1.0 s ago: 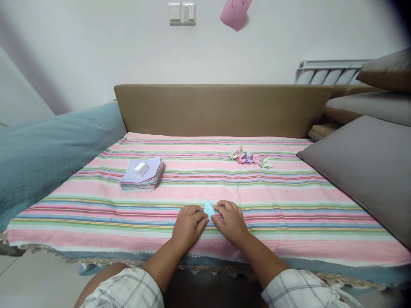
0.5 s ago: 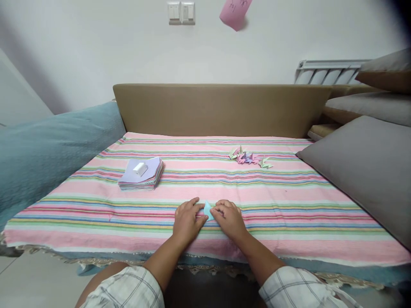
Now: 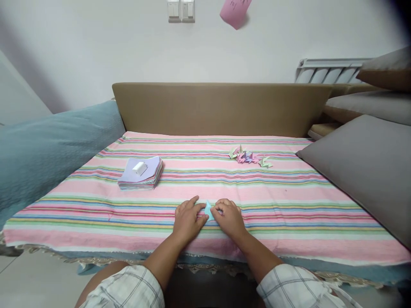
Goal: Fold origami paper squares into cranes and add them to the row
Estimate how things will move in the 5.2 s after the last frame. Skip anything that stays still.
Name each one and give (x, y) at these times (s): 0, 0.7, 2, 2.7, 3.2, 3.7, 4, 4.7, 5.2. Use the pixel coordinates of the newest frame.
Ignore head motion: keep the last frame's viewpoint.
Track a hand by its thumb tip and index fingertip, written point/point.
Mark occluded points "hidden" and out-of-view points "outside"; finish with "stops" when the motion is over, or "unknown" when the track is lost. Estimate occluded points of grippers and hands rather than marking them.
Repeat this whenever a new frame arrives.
right hand: (213, 209)/(213, 213) (212, 210)/(216, 215) (223, 221)/(212, 222) (222, 223)/(209, 217) (219, 221)/(212, 220) (212, 216)/(210, 211) (212, 212)/(214, 206) (212, 212)/(209, 211) (212, 210)/(212, 209)

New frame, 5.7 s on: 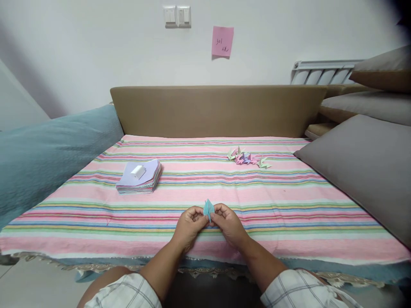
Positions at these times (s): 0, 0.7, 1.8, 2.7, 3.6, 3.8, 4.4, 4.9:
light blue origami paper crane: (209, 210) (210, 207) (206, 212) (208, 219) (209, 222) (207, 217) (205, 213) (206, 214)
left hand: (211, 216)/(206, 215) (208, 215)/(207, 215) (208, 214)/(208, 218) (212, 219)/(210, 224) (214, 222)/(210, 228) (211, 216)/(209, 222) (207, 211)/(205, 216) (207, 212)/(206, 217)
right hand: (210, 214)/(212, 214) (211, 213)/(207, 213) (205, 221)/(207, 218) (211, 215)/(213, 217) (212, 212)/(214, 218) (210, 215)/(212, 214) (204, 226)/(207, 208) (202, 230)/(203, 210)

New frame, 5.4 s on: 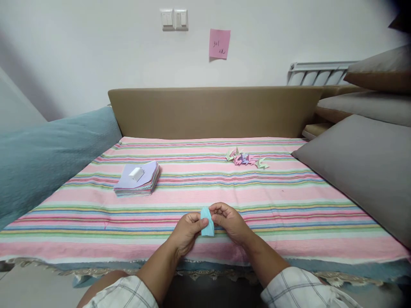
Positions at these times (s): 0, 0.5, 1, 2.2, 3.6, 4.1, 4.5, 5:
light blue origami paper crane: (207, 222) (207, 226) (208, 228) (204, 222) (202, 218) stops
left hand: (209, 221)/(209, 225) (209, 225)/(210, 228) (212, 228)/(208, 232) (212, 223)/(214, 221) (209, 219)/(208, 218) (208, 217)/(205, 219) (204, 213)/(201, 214) (205, 213)/(204, 217)
right hand: (212, 217)/(210, 210) (212, 220)/(209, 212) (212, 222)/(209, 217) (212, 220)/(209, 222) (210, 216)/(209, 218) (209, 216)/(209, 220) (201, 227)/(203, 230) (201, 229)/(209, 234)

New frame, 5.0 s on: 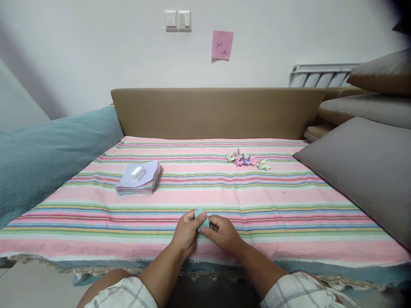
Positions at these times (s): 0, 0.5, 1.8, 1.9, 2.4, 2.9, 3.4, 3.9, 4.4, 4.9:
light blue origami paper crane: (202, 218) (210, 207) (208, 210) (209, 211) (211, 213) (211, 212) (208, 212) (211, 212) (210, 214) (207, 218)
left hand: (207, 213)/(206, 217) (209, 216)/(204, 213) (206, 215)/(204, 215) (207, 215)/(206, 216) (208, 218)/(210, 217) (208, 218)/(209, 218) (206, 212)/(203, 213) (210, 214)/(206, 212) (209, 214)/(210, 224) (206, 211)/(208, 223)
right hand: (202, 229)/(210, 234) (209, 215)/(209, 220) (213, 214)/(209, 214) (213, 213)/(210, 213) (213, 212)/(212, 218) (212, 214)/(212, 215) (211, 215)/(208, 215) (215, 210)/(212, 213) (212, 210)/(213, 219) (210, 214)/(210, 224)

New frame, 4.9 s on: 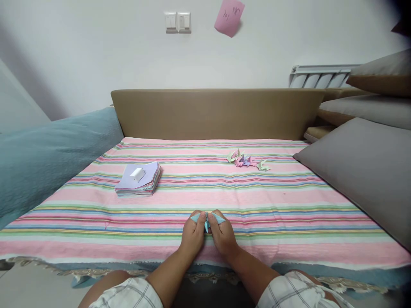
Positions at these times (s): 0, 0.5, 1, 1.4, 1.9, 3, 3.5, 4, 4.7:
light blue origami paper crane: (207, 220) (207, 220) (205, 216) (205, 214) (205, 213) (205, 210) (206, 210) (207, 207) (206, 206)
left hand: (205, 212)/(207, 225) (205, 211)/(207, 223) (202, 208)/(208, 225) (198, 206)/(205, 223) (199, 205)/(204, 221) (195, 204)/(199, 210) (196, 204)/(195, 209) (194, 203)/(194, 209) (200, 204)/(197, 211)
right hand: (210, 215)/(209, 226) (208, 214)/(206, 221) (210, 208)/(209, 222) (213, 206)/(210, 221) (214, 206)/(211, 221) (219, 202)/(217, 209) (219, 202)/(218, 209) (224, 198)/(222, 203) (215, 205)/(214, 206)

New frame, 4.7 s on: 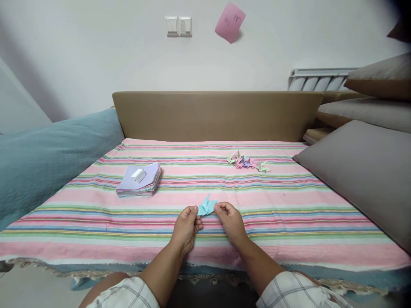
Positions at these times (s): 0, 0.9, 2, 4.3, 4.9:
light blue origami paper crane: (207, 207) (207, 206) (205, 207) (251, 168) (251, 168)
right hand: (215, 206)/(215, 207) (215, 205)/(216, 207) (215, 206)/(214, 208) (263, 167)/(264, 169) (269, 165)/(269, 167)

